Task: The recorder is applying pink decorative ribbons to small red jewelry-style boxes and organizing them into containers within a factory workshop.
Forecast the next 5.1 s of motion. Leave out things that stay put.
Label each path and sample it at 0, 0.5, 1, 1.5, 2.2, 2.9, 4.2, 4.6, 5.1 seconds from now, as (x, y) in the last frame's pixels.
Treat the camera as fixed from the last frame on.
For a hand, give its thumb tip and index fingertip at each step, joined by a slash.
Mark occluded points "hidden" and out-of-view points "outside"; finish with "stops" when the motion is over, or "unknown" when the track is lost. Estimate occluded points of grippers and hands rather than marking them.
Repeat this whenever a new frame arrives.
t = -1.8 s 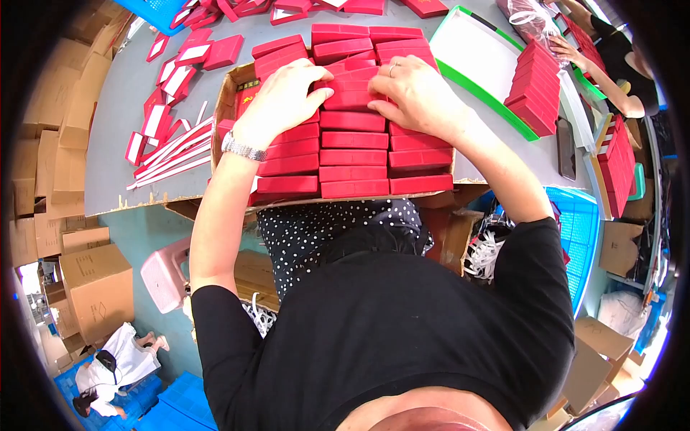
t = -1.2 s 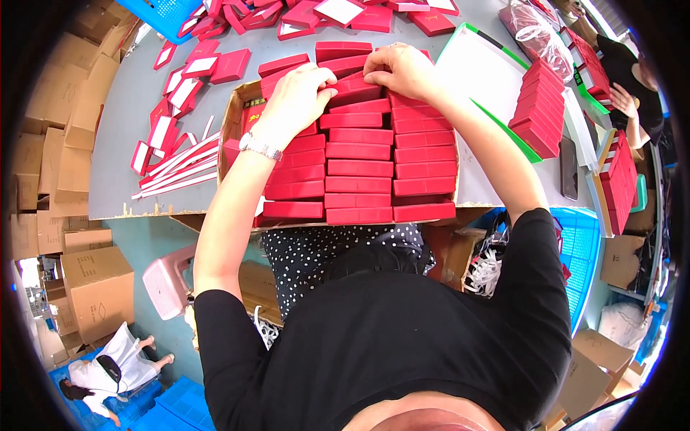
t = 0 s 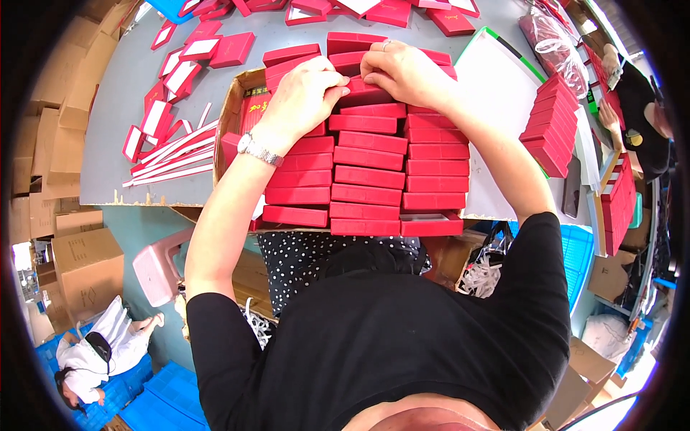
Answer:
small red box: (364, 91) (365, 91) (364, 91) (369, 91) (370, 94) (362, 84) (363, 91) (367, 91) (356, 111)
bunch of small red boxes: (349, 51) (349, 51) (349, 51) (352, 53) (354, 48) (353, 53) (353, 64) (371, 66) (358, 88)
left hand: (345, 90)/(343, 83) (345, 89)/(343, 80) (343, 87)/(343, 80) (345, 90)/(344, 81) (338, 104)/(345, 90) (337, 94)/(338, 72) (367, 234)/(407, 175) (374, 239)/(398, 167) (381, 232)/(394, 162)
right hand: (369, 77)/(370, 71) (368, 74)/(371, 69) (365, 76)/(369, 68) (375, 59)/(380, 47) (378, 60)/(376, 55) (370, 49)/(368, 43) (327, 69)/(336, 70) (352, 68)/(364, 73) (340, 115)/(336, 106)

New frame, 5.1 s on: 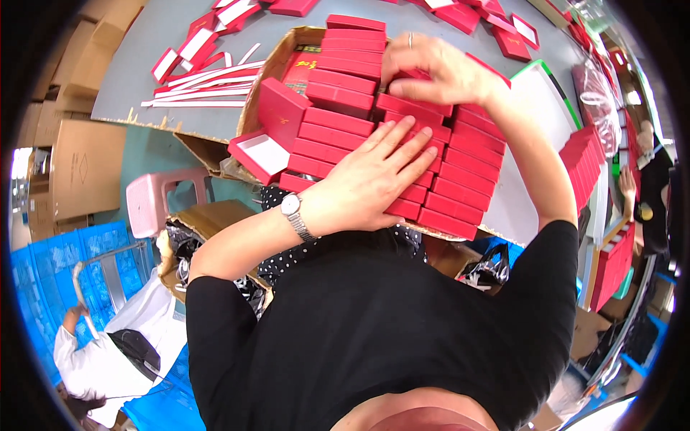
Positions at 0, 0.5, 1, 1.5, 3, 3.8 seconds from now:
small red box: (415, 91) (427, 98) (427, 98) (427, 98) hidden hidden
bunch of small red boxes: (415, 73) (433, 55) (422, 67) (424, 63) (424, 71) (419, 70)
right hand: (400, 89)/(397, 80) (406, 90)/(401, 91) (415, 74)/(406, 34) (418, 72)/(406, 42) (412, 47)/(406, 22) (397, 38)/(393, 51)

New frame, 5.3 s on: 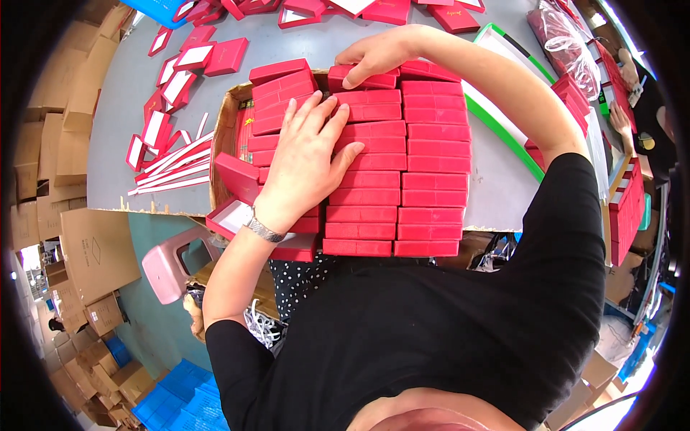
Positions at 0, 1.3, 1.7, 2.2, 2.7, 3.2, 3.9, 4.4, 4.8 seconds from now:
bunch of small red boxes: (364, 82) (376, 79) (378, 85) (365, 96) (345, 98) (350, 101) (356, 105) (374, 95) (361, 103)
left hand: (356, 144)/(343, 107) (363, 100)/(350, 60) (370, 74)/(357, 78) (390, 76)/(371, 87) (383, 72)/(380, 80) (386, 71)/(379, 83) (380, 85)/(379, 87) (387, 84)/(373, 58) (374, 83)/(373, 56)
right hand: (346, 89)/(341, 73) (377, 47)/(377, 55) (411, 74)/(406, 73) (415, 68)/(418, 79) (370, 122)/(360, 109) (349, 117)/(336, 118) (348, 111)/(333, 111) (430, 67)/(429, 59) (375, 121)/(372, 108)

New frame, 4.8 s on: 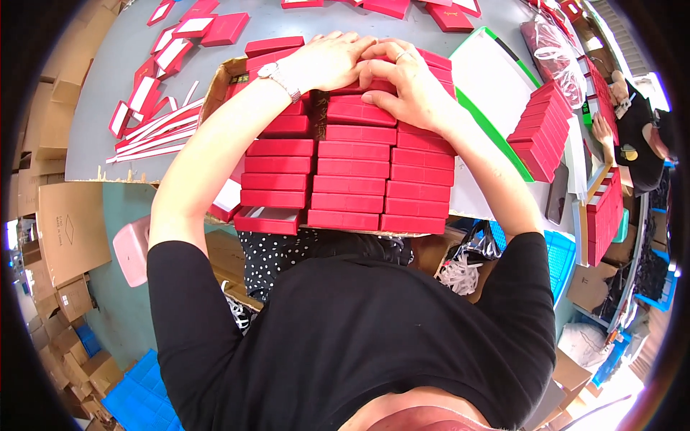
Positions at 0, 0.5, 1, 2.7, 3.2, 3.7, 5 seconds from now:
red box with gold lettering: (230, 157) (230, 157) (230, 157) (230, 157) (230, 157) (230, 157) (213, 141)
bunch of small red boxes: (356, 80) (354, 64) stops
left hand: (370, 65)/(372, 41) (338, 129)/(336, 118) (335, 102)/(328, 70) (388, 69)/(376, 34) (170, 82)/(195, 63) (227, 139)/(222, 97) (216, 139)/(215, 113)
right hand: (368, 96)/(366, 84) (371, 83)/(378, 71) (407, 50)/(406, 35) (444, 53)/(440, 38) (504, 151)/(488, 128) (487, 123)/(480, 104) (325, 113)/(314, 112)

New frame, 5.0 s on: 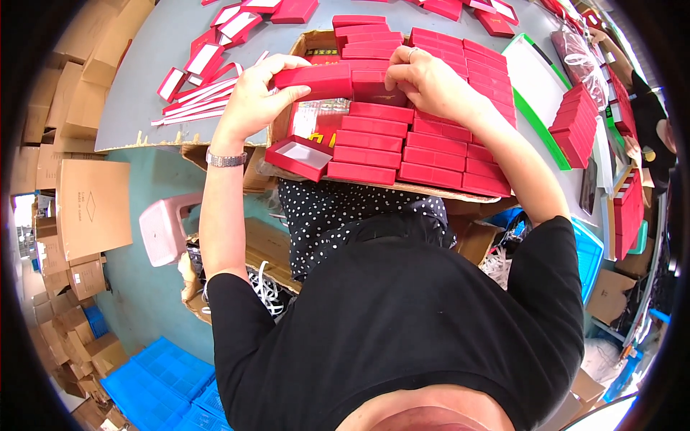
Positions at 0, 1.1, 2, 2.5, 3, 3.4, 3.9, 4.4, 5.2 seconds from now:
red box with gold lettering: (315, 82) (346, 85) (378, 91) (380, 96) (380, 96) (380, 96) (361, 109) (375, 106) (386, 109)
row of small red boxes: (367, 38) (367, 38) (367, 38) (379, 44) (388, 44) (387, 35) stops
left hand: (304, 90)/(305, 68) (336, 84)/(338, 67) (355, 83)/(330, 53) (346, 61)/(327, 56) (375, 32)/(358, 34) (350, 60)/(356, 77) (355, 105)/(357, 111) (365, 110)/(362, 115) (345, 180)/(318, 159)
right hand: (406, 85)/(397, 82) (400, 80)/(397, 70) (400, 27)/(395, 19) (370, 23)/(363, 14) (388, 27)/(385, 15) (382, 61)/(377, 47) (366, 101)/(370, 92) (368, 90)/(368, 80) (382, 132)/(373, 111)

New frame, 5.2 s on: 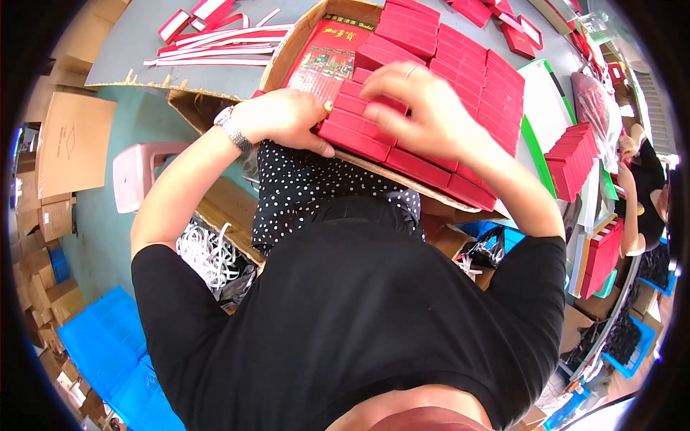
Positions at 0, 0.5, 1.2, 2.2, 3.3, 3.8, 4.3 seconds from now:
left hand: (327, 153)/(305, 126) (372, 64)/(353, 54) (376, 67)/(358, 64) (390, 59)/(365, 58) (377, 62)/(367, 58) (380, 56)/(375, 65) (386, 48)/(379, 55)
right hand: (379, 112)/(375, 88) (410, 77)/(404, 64) (406, 51)/(418, 50) (408, 82)/(416, 79) (398, 40)/(409, 38) (399, 44)/(415, 37) (415, 48)/(416, 31)

